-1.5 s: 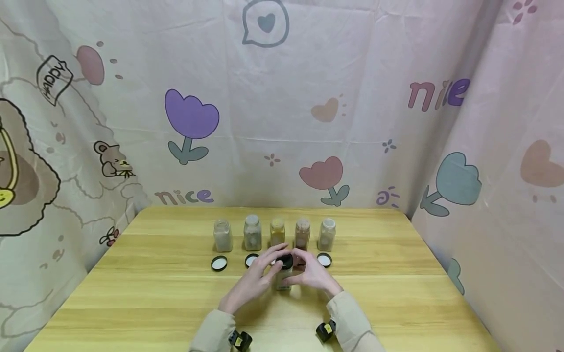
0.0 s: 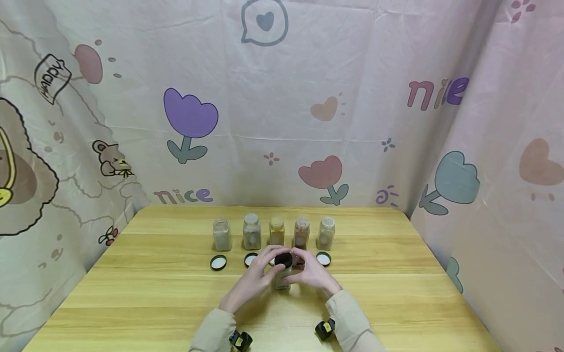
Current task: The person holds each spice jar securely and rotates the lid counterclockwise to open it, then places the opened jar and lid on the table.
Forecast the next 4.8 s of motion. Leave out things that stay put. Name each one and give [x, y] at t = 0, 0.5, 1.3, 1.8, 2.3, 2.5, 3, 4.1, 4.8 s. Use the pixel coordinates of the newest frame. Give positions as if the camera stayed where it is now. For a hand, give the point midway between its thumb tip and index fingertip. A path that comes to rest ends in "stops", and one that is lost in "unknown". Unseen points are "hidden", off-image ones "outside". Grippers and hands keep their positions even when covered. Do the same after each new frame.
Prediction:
glass jar of pale green spice: [283, 276] [283, 276] [283, 275] [283, 275] [283, 275] [283, 275] [283, 275] [285, 275] [317, 274]
right hand: [275, 274] [275, 273] [275, 272] [276, 273] [275, 273] [276, 273] [275, 272] [278, 276] [312, 279]

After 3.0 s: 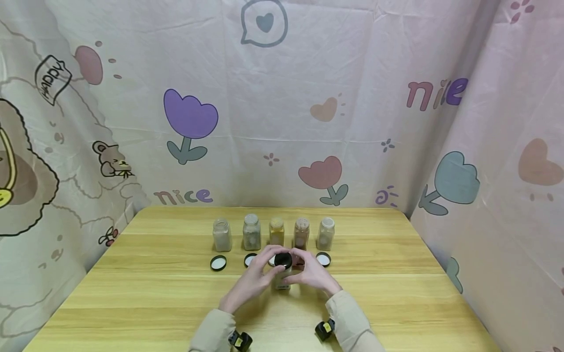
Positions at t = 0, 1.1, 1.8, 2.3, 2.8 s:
glass jar of pale green spice: [283, 276] [285, 275] [317, 275] [344, 261] [350, 241]
black jar lid: [283, 260] [276, 254] [280, 258] [285, 266] [302, 273]
left hand: [281, 262] [278, 253] [280, 262] [288, 271] [302, 277]
right hand: [275, 273] [278, 276] [312, 279] [340, 266] [346, 241]

